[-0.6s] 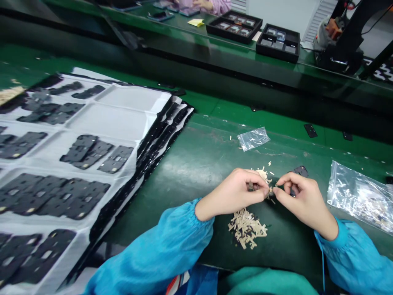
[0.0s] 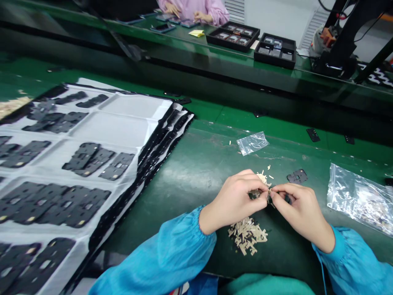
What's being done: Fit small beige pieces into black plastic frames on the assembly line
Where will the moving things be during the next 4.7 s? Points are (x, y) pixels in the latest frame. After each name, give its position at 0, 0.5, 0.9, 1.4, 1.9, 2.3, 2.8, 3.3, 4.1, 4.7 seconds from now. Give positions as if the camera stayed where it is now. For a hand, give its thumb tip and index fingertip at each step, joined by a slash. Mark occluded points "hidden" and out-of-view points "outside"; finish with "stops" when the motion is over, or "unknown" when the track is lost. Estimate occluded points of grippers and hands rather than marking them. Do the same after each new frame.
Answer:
right hand: (274, 194)/(270, 195) (274, 194)/(269, 196) (275, 196)/(268, 204) (275, 195)/(268, 203) (275, 197)/(268, 204) (274, 196)/(268, 202) (275, 197)/(269, 204) (274, 198)/(268, 204) (276, 193)/(270, 198) (274, 193)/(272, 192)

